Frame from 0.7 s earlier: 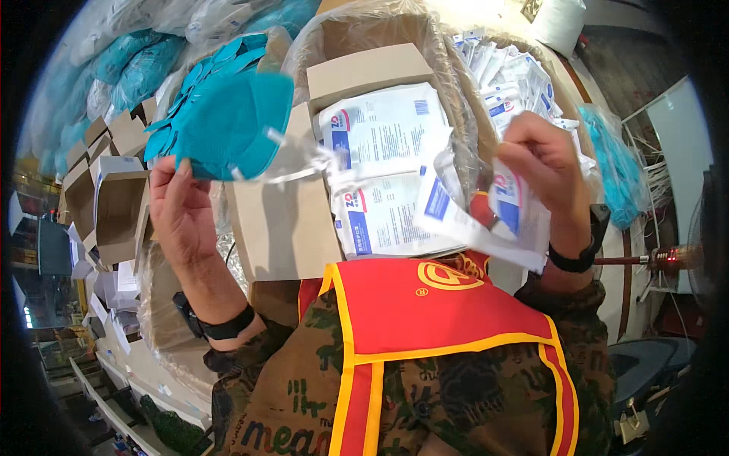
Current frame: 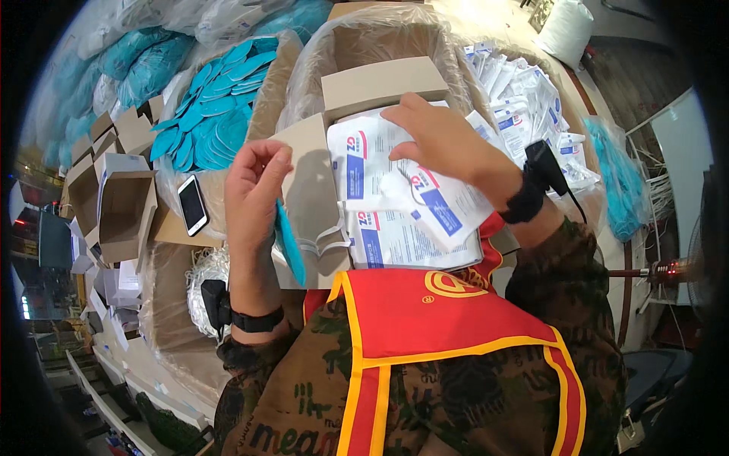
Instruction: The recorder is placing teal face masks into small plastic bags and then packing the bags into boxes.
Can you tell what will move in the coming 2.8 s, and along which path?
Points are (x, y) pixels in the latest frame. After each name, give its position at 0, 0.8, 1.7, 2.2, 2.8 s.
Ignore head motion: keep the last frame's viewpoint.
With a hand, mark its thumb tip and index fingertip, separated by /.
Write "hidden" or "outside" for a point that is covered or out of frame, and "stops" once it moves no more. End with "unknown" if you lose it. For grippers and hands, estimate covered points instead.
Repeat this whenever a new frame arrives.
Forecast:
teal face mask: (289, 242) (344, 259) (324, 304) (335, 279) (344, 294)
torn empty white wrapper: (439, 205) (437, 257) (462, 264) (470, 250) (449, 269)
white printed mask packet: (382, 154) (382, 218) (406, 242) (407, 222) (396, 246)
left hand: (282, 152)/(282, 147) (356, 159)/(352, 169) (376, 251)/(387, 215) (357, 196)/(359, 187) (376, 236)/(385, 207)
right hand: (399, 150)/(391, 119) (391, 197)/(390, 185) (423, 197)/(424, 194) (440, 177)/(443, 179) (406, 217)/(392, 205)

